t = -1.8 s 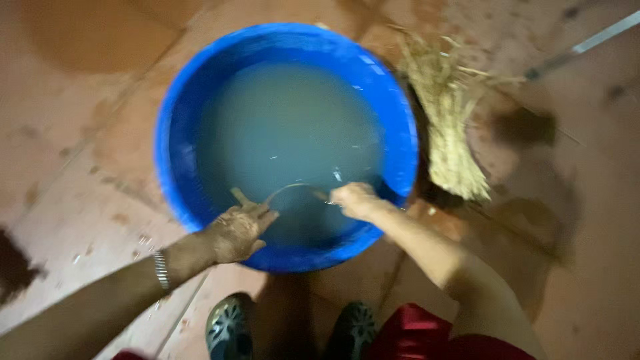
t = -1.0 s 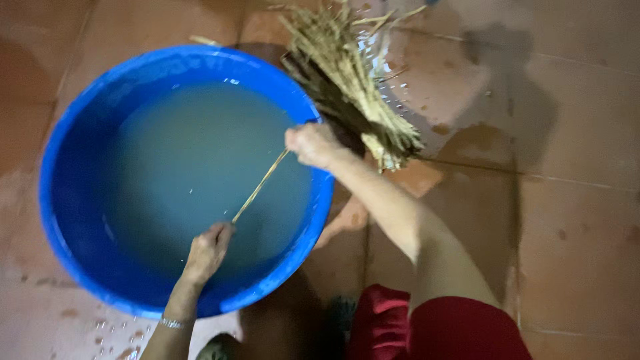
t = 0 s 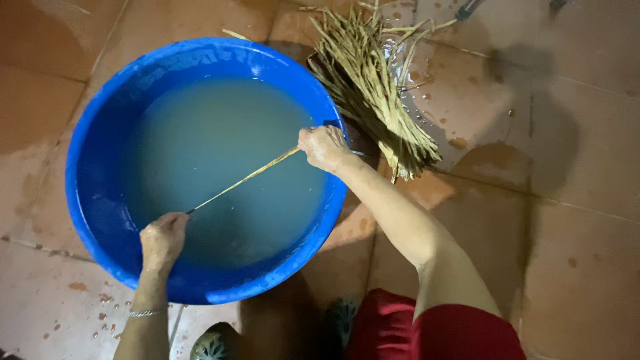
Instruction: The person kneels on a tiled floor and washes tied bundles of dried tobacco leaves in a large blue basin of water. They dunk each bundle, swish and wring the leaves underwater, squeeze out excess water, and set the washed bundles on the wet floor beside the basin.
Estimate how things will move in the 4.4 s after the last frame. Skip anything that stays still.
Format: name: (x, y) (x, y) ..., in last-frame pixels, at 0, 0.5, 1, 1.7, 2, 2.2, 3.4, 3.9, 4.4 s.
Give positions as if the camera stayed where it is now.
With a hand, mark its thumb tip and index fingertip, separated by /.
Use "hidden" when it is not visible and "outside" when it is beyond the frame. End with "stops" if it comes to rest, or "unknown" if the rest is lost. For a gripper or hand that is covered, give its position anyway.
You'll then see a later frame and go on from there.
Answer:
bundle of dried leaves: (372, 95) (370, 97) (365, 101) (374, 92) (427, 69) (447, 62) (196, 124) (168, 148) (181, 157)
single dried leaf strip: (245, 179) (144, 214) (161, 217) (171, 199) (145, 203) (119, 206) (119, 228) (123, 238) (116, 232)
left hand: (184, 215)/(181, 214) (71, 230)/(84, 236) (118, 222)/(131, 225) (114, 210)/(123, 214) (87, 226)/(91, 229) (81, 249)/(80, 253) (225, 171)/(229, 132) (171, 147)/(198, 131) (181, 148)/(199, 137)
right hand: (306, 145)/(307, 146) (373, 122)/(413, 90) (376, 150)/(398, 115) (385, 139)/(390, 134) (421, 108)/(411, 102) (435, 93)/(431, 87) (238, 165)/(218, 125) (224, 200)/(224, 173) (228, 167)/(235, 162)

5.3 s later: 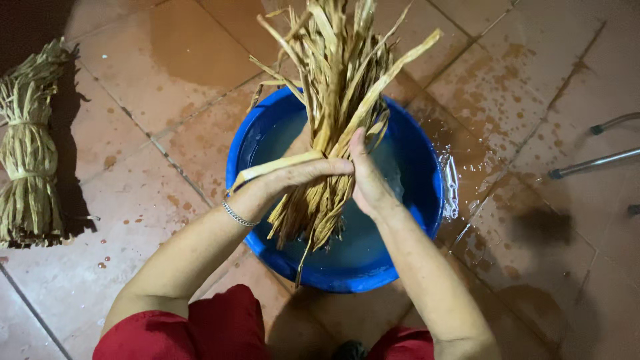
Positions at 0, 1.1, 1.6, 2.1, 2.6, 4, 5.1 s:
bundle of dried leaves: (328, 135) (304, 142) (319, 170) (283, 179) (250, 216) (231, 183) (283, 203)
left hand: (348, 169)/(343, 107) (321, 161)/(325, 164) (340, 182)/(343, 185) (267, 209)/(266, 203) (270, 229)/(263, 223) (244, 203)/(249, 182) (299, 239)/(271, 161)
right hand: (363, 133)/(330, 125) (359, 148)/(362, 151) (378, 137)/(342, 120) (384, 124)/(357, 106) (362, 180)/(360, 176) (330, 217)/(310, 203) (323, 177)/(302, 165)

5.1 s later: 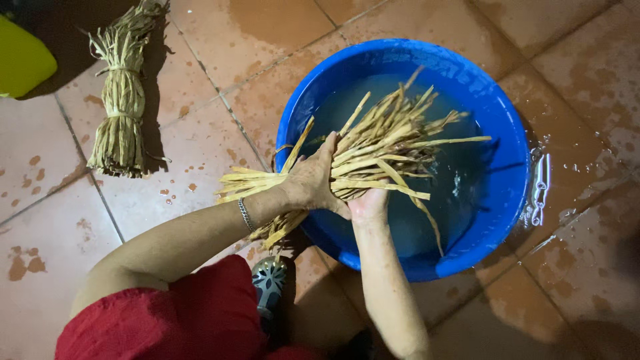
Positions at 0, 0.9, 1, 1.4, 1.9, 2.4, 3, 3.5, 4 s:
bundle of dried leaves: (335, 175) (331, 174) (329, 177) (301, 195) (286, 201) (287, 202) (269, 151) (193, 107) (142, 83)
single dried leaf strip: (280, 150) (282, 151) (281, 151) (282, 151) (285, 150) (286, 151) (277, 151) (268, 150) (337, 129)
left hand: (346, 216)/(329, 128) (333, 183)/(327, 167) (329, 186)/(325, 170) (301, 207)/(304, 197) (278, 216)/(286, 198) (275, 219)/(281, 201) (256, 183)/(248, 169) (214, 140)/(211, 110) (174, 106)/(159, 87)
right hand: (383, 153)/(362, 137) (387, 169)/(364, 145) (401, 163)/(380, 140) (396, 154)/(389, 147) (446, 158)/(425, 137) (463, 152)/(438, 160) (479, 130)/(465, 123) (317, 153)/(314, 135) (356, 150)/(354, 147)

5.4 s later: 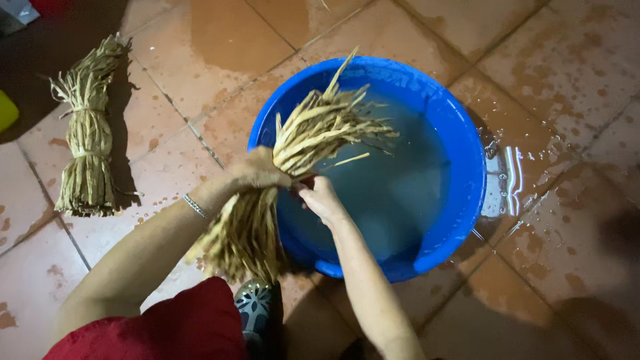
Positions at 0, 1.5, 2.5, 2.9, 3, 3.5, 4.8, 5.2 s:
bundle of dried leaves: (280, 170) (291, 184) (285, 178) (275, 176) (275, 176) (273, 175) (282, 193) (196, 130)
single dried leaf strip: (302, 180) (304, 155) (303, 147) (298, 146) (300, 146) (303, 147) (290, 193) (179, 126)
left hand: (288, 183)/(285, 173) (300, 163)/(298, 143) (308, 178)/(308, 152) (306, 179)/(302, 153) (307, 181)/(302, 154) (301, 168)/(299, 163) (282, 202)/(283, 186) (216, 146)/(209, 100)
right hand: (295, 185)/(293, 185) (302, 169)/(306, 164) (322, 153)/(332, 148) (317, 164)/(316, 157) (322, 164)/(318, 156) (317, 161)/(312, 155) (348, 172)/(348, 163) (381, 190)/(390, 170)

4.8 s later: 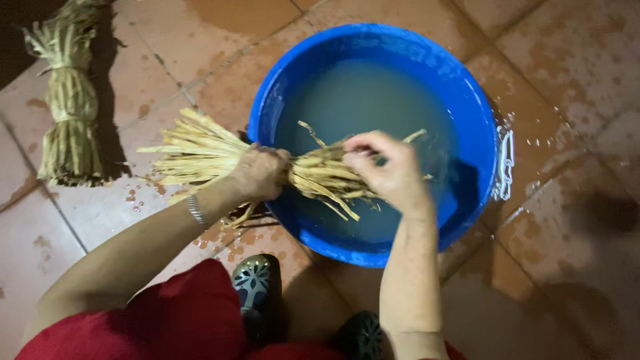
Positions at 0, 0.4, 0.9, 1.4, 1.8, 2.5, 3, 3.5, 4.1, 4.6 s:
bundle of dried leaves: (280, 170) (187, 96) (262, 125) (309, 159) (317, 157) (290, 169) (281, 177) (281, 174) (283, 182) (282, 190)
single dried leaf strip: (288, 170) (166, 91) (238, 126) hidden hidden hidden hidden hidden hidden hidden
left hand: (279, 179)/(281, 162) (210, 116)/(201, 61) (242, 153)/(249, 103) (304, 210)/(329, 120) (339, 176)/(350, 109) (327, 163)/(335, 148) (327, 195)/(328, 119) (329, 162)/(321, 152) (332, 187)/(323, 142) (324, 182)/(323, 173)
right hand: (356, 153)/(356, 143) (383, 171)/(393, 151) (355, 149)/(314, 115) (387, 135)/(383, 129) (400, 140)/(380, 124) (367, 131)/(356, 124) (357, 121)/(354, 131) (332, 134)/(374, 95) (355, 115)/(350, 108) (371, 114)/(358, 139)

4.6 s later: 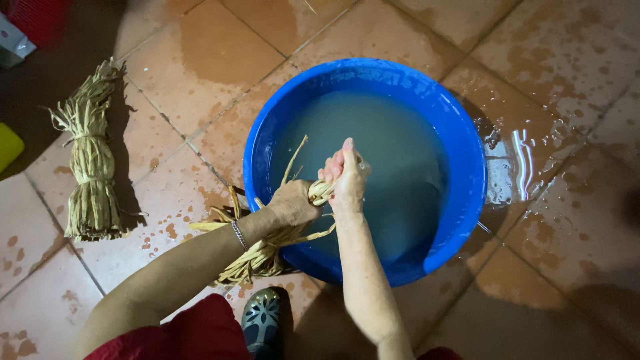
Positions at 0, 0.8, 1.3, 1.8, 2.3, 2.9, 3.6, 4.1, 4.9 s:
bundle of dried leaves: (280, 220) (275, 215) (198, 170) (281, 142) (397, 104) (412, 106) (280, 58) (299, 83) (236, 89)
single dried leaf strip: hidden hidden (173, 210) hidden hidden (427, 66) outside (268, 3) (150, 28)
left hand: (320, 208)/(319, 200) (309, 207)/(310, 198) (225, 144)/(218, 110) unknown
right hand: (352, 139)/(344, 164) (338, 144)/(335, 163) (357, 186)/(361, 160) (293, 196)/(307, 113) (336, 162)/(356, 117) (387, 144)/(398, 113) (366, 162)/(365, 109) (373, 146)/(353, 125) (352, 148)/(334, 132)

